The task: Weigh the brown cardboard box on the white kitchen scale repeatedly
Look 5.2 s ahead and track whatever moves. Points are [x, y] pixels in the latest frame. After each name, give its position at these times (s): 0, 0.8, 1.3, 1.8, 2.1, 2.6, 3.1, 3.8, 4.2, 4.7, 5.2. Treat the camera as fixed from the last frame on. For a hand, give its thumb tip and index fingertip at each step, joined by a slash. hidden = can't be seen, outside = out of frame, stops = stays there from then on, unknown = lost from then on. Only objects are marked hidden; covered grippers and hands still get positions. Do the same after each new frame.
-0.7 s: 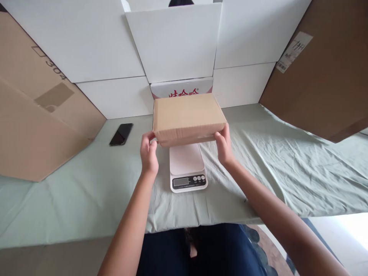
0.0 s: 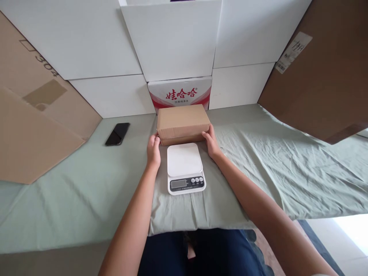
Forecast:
brown cardboard box: [183, 125] [181, 122] [187, 139] [187, 147] [187, 146] [186, 146] [183, 124] [183, 125] [182, 120] [183, 147] [185, 146]
left hand: [157, 137]/[160, 133] [155, 136]/[159, 132] [147, 166]/[155, 154] [147, 174]/[154, 161] [146, 173]/[154, 161] [148, 174]/[153, 159] [156, 135]/[161, 131] [148, 134]/[154, 130] [153, 136]/[161, 134] [144, 179]/[154, 164] [149, 179]/[153, 162]
right hand: [202, 132]/[203, 120] [202, 134]/[203, 119] [214, 156]/[216, 138] [215, 164]/[217, 145] [216, 162]/[217, 147] [216, 163]/[219, 141] [202, 133]/[205, 118] [205, 132]/[210, 119] [201, 135]/[205, 118] [212, 166]/[215, 146] [216, 160]/[219, 141]

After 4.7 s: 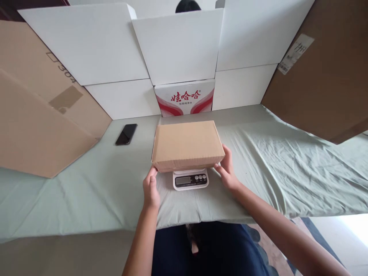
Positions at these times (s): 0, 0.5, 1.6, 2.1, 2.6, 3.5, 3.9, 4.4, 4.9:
brown cardboard box: [187, 146] [189, 145] [186, 126] [186, 124] [189, 142] [189, 125] [186, 124] stops
left hand: [152, 175]/[160, 162] [157, 174]/[160, 160] [160, 135]/[163, 131] [160, 134]/[165, 133] [151, 171]/[160, 160] [155, 147]/[159, 139] [163, 138]/[165, 132] [164, 138]/[166, 134] unknown
right hand: [215, 163]/[217, 145] [218, 158]/[222, 141] [208, 131]/[210, 120] [205, 131]/[205, 118] [214, 162]/[218, 141] [213, 142]/[218, 122] [204, 135]/[207, 119] [203, 135]/[207, 120] [208, 143]/[212, 124]

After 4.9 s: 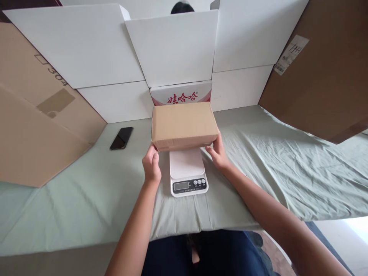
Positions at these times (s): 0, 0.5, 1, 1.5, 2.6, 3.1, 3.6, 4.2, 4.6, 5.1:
brown cardboard box: [184, 126] [187, 148] [187, 149] [183, 121] [182, 128] [186, 126] [185, 150] [186, 150] [187, 125] [182, 128]
right hand: [206, 146]/[210, 126] [214, 168]/[217, 145] [216, 167]/[220, 145] [207, 137]/[210, 118] [199, 138]/[201, 124] [209, 146]/[213, 128] [216, 166]/[216, 147] [218, 167]/[219, 145] [211, 144]/[215, 123] [201, 137]/[207, 121]

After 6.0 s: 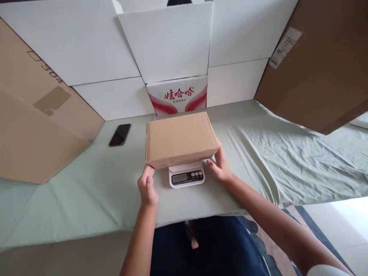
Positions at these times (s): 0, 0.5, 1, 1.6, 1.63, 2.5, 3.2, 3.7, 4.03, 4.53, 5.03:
brown cardboard box: [181, 140] [181, 143] [182, 143] [181, 122] [182, 122] [180, 121] [184, 141] [182, 143] [182, 143] [181, 143] [182, 120]
left hand: [149, 176]/[155, 160] [147, 175]/[151, 160] [148, 176]/[151, 160] [154, 135]/[160, 130] [156, 135]/[161, 131] [155, 137]/[159, 132] [156, 172]/[156, 158] [152, 172]/[146, 156] [149, 170]/[145, 156] [154, 173]/[153, 158] [157, 133]/[160, 129]
right hand: [207, 163]/[211, 138] [209, 158]/[211, 139] [213, 157]/[213, 137] [206, 122]/[203, 116] [206, 123]/[203, 117] [200, 131]/[202, 115] [213, 156]/[215, 136] [217, 153]/[219, 133] [219, 150]/[219, 132] [212, 157]/[212, 137] [202, 126]/[205, 113]

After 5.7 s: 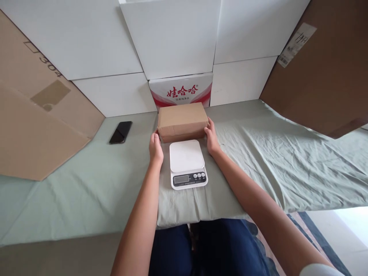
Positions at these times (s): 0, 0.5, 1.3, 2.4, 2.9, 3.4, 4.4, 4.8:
brown cardboard box: [182, 123] [183, 120] [184, 144] [184, 145] [185, 143] [185, 120] [183, 122] [183, 122]
right hand: [204, 127]/[205, 117] [205, 136]/[209, 121] [213, 158]/[215, 142] [217, 157]/[219, 138] [217, 155]/[216, 137] [209, 125]/[209, 113] [208, 125]/[207, 117] [205, 126]/[203, 117]

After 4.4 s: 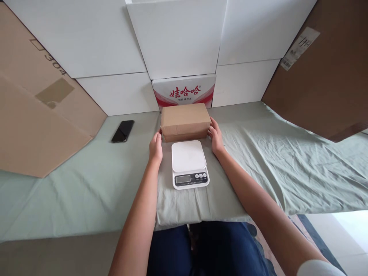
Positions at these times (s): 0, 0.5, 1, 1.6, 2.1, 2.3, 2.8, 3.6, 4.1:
brown cardboard box: [185, 123] [185, 122] [186, 121] [186, 122] [184, 121] [183, 121] [186, 118] [187, 145] [186, 144]

